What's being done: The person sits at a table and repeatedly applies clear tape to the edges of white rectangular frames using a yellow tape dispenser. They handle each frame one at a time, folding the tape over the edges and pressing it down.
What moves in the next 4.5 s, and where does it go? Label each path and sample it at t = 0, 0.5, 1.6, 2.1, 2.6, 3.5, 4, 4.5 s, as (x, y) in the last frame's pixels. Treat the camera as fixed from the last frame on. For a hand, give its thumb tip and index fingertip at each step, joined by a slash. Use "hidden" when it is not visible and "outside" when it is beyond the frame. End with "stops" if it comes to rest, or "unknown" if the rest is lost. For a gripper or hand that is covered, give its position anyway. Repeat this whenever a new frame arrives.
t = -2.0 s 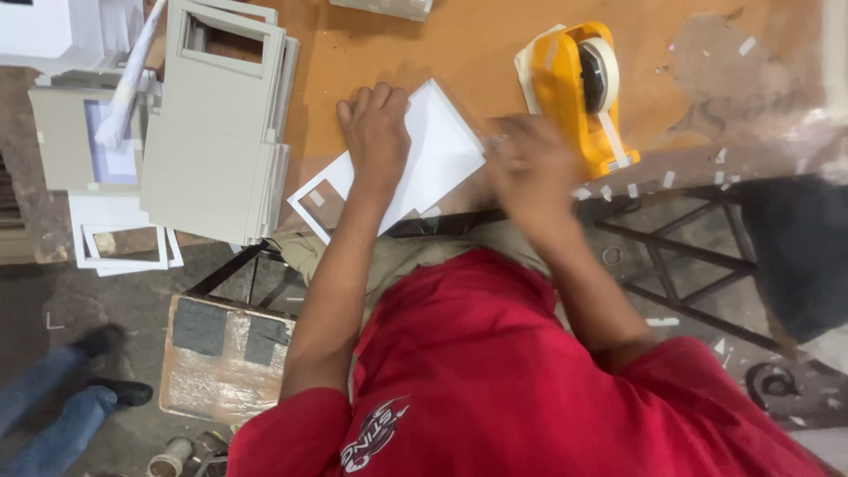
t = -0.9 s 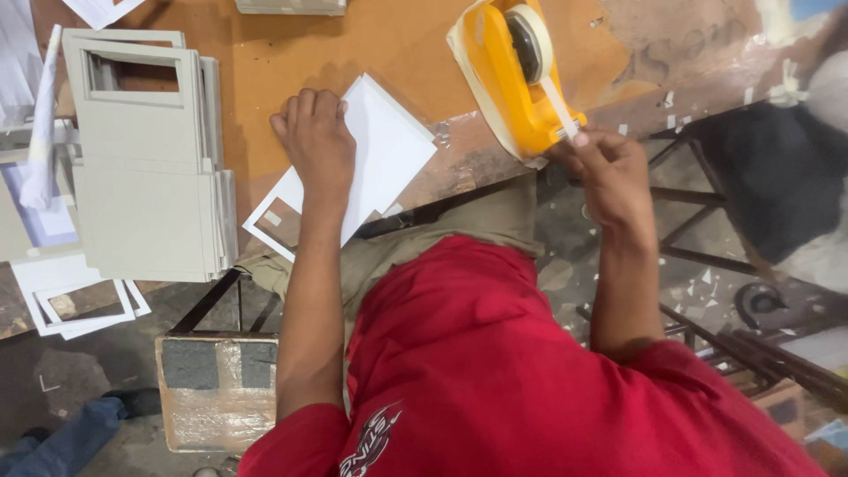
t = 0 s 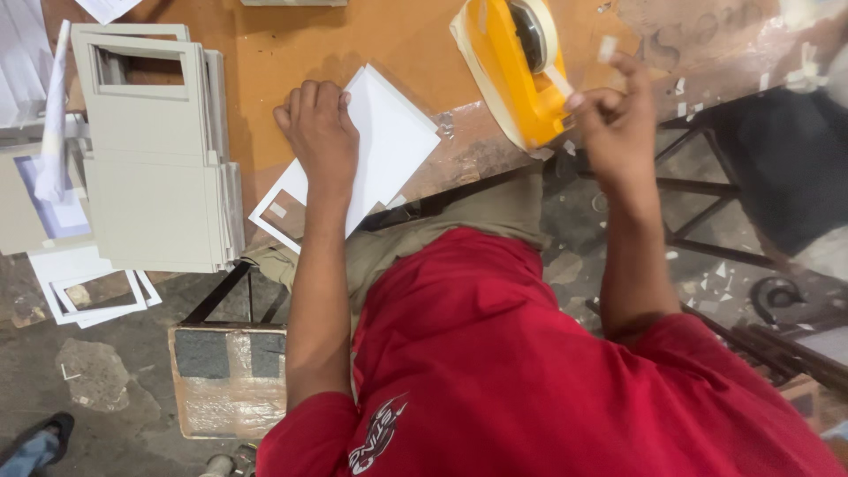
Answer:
white and grey cardboard box frame with window: (351, 160) (352, 158) (353, 161) (352, 160) (349, 157) (344, 155) (325, 167) (322, 165)
small piece of tape: (607, 49) (690, 23) (603, 51) (613, 70) (623, 114) (535, 79) (476, 56) (420, 57)
small piece of tape: hidden hidden hidden hidden (564, 133) (599, 132) (443, 119) (422, 130)
left hand: (343, 94)/(340, 98) (343, 92)/(340, 95) (342, 94)/(339, 97) (343, 92)/(340, 96) (340, 91)/(337, 94) (334, 89)/(335, 88) (382, 129)/(380, 150) (390, 138)/(386, 159)
right hand: (581, 97)/(614, 55) (598, 86)/(684, 39) (570, 94)/(606, 58) (581, 98)/(611, 73) (571, 135)/(609, 117) (596, 145)/(637, 131) (463, 122)/(477, 63) (436, 125)/(427, 61)

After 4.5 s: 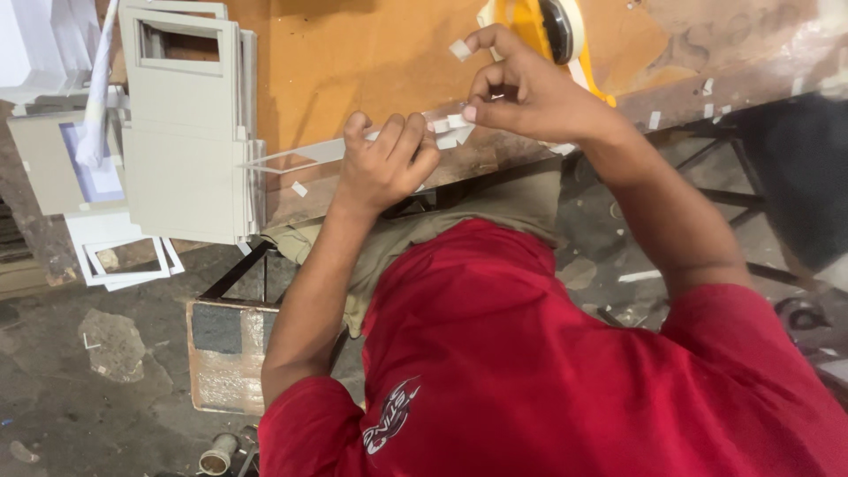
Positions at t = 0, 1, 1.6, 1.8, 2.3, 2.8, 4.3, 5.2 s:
white and grey cardboard box frame with window: (358, 148) (354, 152) (369, 155) (389, 158) (414, 174) (415, 170) (422, 168) (426, 167)
small piece of tape: (460, 49) (450, 65) (463, 39) (467, 30) (431, 59) (431, 56) (506, 99) (499, 149)
small piece of tape: (456, 121) (446, 130) (457, 93) hidden hidden hidden hidden hidden
left hand: (424, 126)/(419, 146) (428, 135)/(420, 155) (412, 125)/(412, 123) (392, 92)/(387, 96) (407, 87)/(407, 84) (408, 90)/(409, 84) (464, 110)/(469, 100) (484, 159)/(487, 152)
right hand: (471, 116)/(466, 53) (464, 125)/(456, 67) (480, 86)/(507, 18) (448, 101)/(472, 38) (440, 92)/(440, 51) (440, 89)/(442, 53) (515, 96)/(500, 106) (518, 147)/(505, 150)

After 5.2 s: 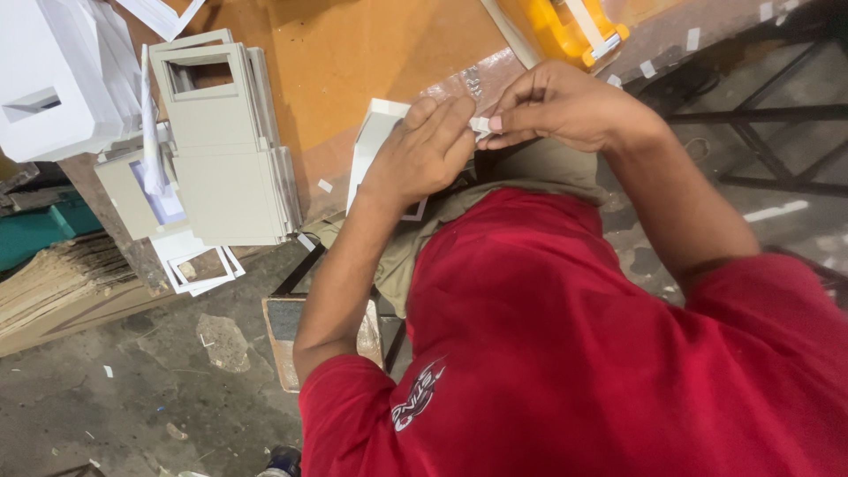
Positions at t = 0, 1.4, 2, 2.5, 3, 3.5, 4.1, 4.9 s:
white and grey cardboard box frame with window: (404, 159) (415, 140) (414, 141) (426, 131) (433, 137) (433, 135) (433, 135) (425, 137)
small piece of tape: hidden hidden hidden hidden hidden hidden (608, 58) (535, 131)
left hand: (462, 141)/(461, 133) (361, 58)/(361, 47) (369, 54)/(374, 40) (367, 59)/(371, 56) (348, 95)/(349, 83) (348, 96)/(350, 84) (347, 96)/(349, 83) (395, 100)/(398, 91)
right hand: (498, 120)/(487, 125) (398, 71)/(400, 56) (392, 69)/(387, 58) (386, 62)/(386, 55) (601, 37)/(606, 31) (614, 34)/(616, 46) (611, 69)/(610, 68) (544, 131)/(562, 73)

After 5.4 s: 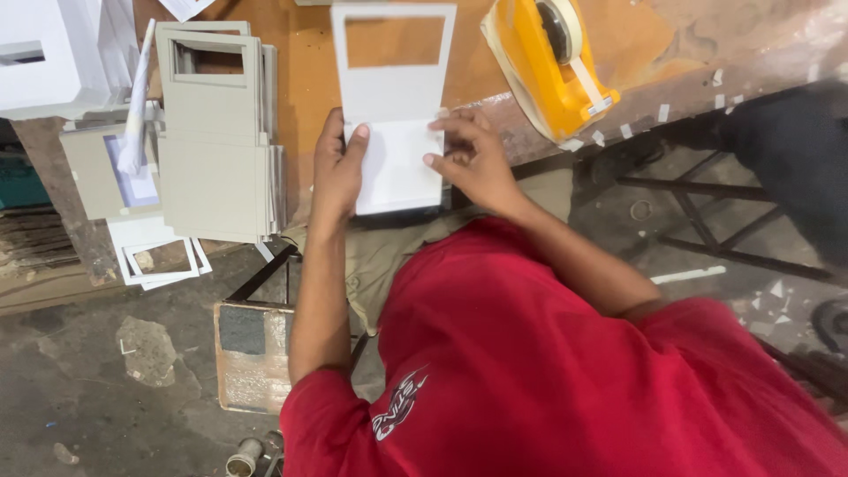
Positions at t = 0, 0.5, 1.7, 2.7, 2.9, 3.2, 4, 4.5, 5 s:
white and grey cardboard box frame with window: (396, 119) (412, 166) (386, 189) (392, 184) (390, 188) (389, 189) (388, 188) (375, 185) (410, 145)
small piece of tape: (492, 141) (461, 118) (430, 166) (434, 167) (434, 170) (433, 171) (432, 174) hidden hidden
left hand: (366, 128)/(367, 116) (376, 163)/(373, 140) (408, 171)/(410, 147) (419, 179)/(413, 160) (418, 179)/(414, 160) (419, 182)/(413, 161) (417, 183)/(415, 161) (423, 187)/(422, 168) (366, 127)/(358, 124)
right hand: (429, 160)/(437, 121) (479, 122)/(472, 110) (438, 169)/(427, 84) (443, 169)/(437, 119) (440, 172)/(434, 124) (438, 172)/(433, 126) (439, 175)/(432, 129) (437, 175)/(432, 133) (484, 102)/(429, 98)

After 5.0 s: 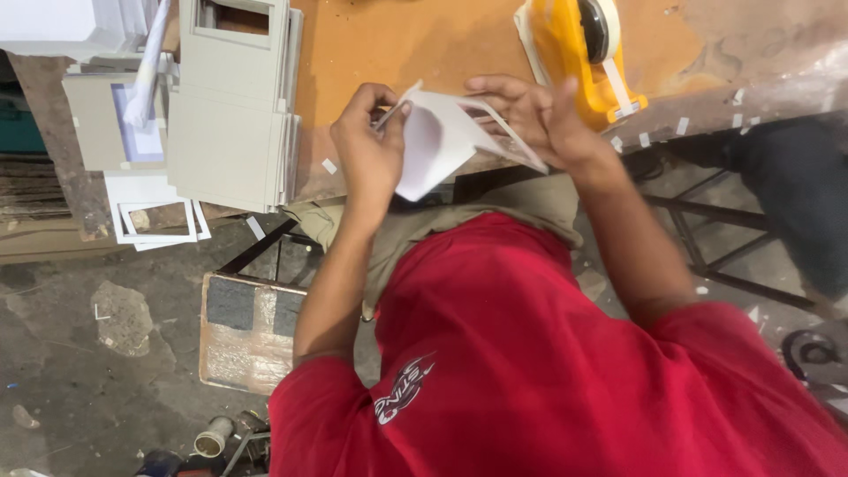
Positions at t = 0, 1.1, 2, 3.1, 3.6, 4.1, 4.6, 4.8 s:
white and grey cardboard box frame with window: (444, 133) (438, 113) (427, 150) (432, 141) (429, 144) (430, 149) (447, 171) (448, 172)
small piece of tape: hidden hidden hidden hidden (615, 132) (595, 153) (509, 133) (506, 132)
left hand: (401, 110)/(394, 106) (397, 103)/(391, 94) (401, 111)/(400, 99) (388, 120)/(391, 98) (387, 122)/(391, 101) (390, 123)/(392, 103) (418, 129)/(423, 112) (429, 139)/(429, 117)
right hand: (529, 98)/(469, 89) (457, 114)/(462, 87) (455, 128)/(453, 111) (630, 97)/(622, 107) (620, 140)/(619, 143) (607, 159)/(642, 111) (512, 132)/(521, 78) (513, 137)/(514, 83)

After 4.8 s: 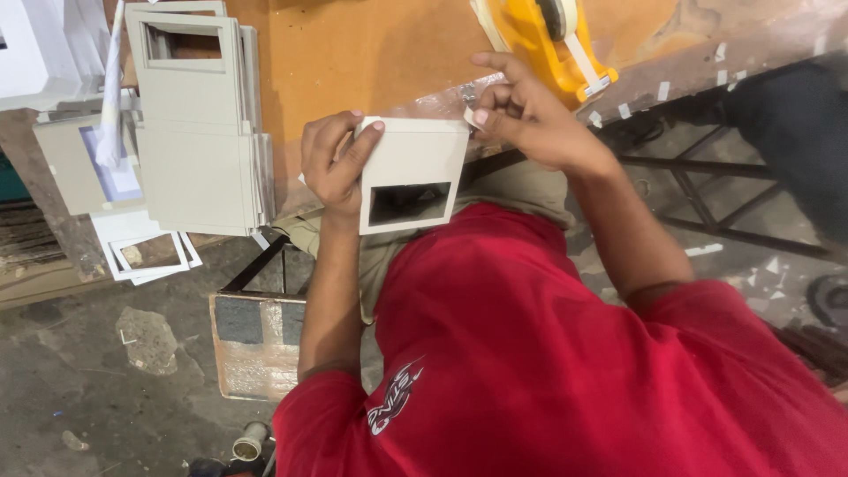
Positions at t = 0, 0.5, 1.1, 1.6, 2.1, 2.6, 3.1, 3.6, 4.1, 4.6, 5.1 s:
white and grey cardboard box frame with window: (412, 174) (410, 180) (415, 185) (425, 196) (424, 146) (422, 148) (422, 158) (421, 159) (423, 162) (428, 150) (428, 155)
small piece of tape: (472, 118) (467, 137) (465, 142) (485, 147) hidden hidden hidden hidden hidden hidden hidden
left hand: (388, 142)/(380, 121) (389, 148)/(380, 128) (409, 163)/(397, 143) (414, 175)/(396, 150) (383, 153)/(365, 129) (393, 130)/(396, 98) (407, 111)/(417, 92) (408, 99)/(411, 90) (398, 110)/(425, 101) (397, 102)/(417, 72) (398, 96)/(402, 77)
right hand: (479, 123)/(473, 64) (473, 138)/(456, 74) (471, 145)/(451, 88) (484, 98)/(498, 68) (444, 114)/(444, 94) (434, 124)/(426, 97) (435, 123)/(424, 105) (434, 125)/(437, 113) (433, 119)/(438, 110) (545, 95)/(545, 76) (604, 62)/(604, 73)

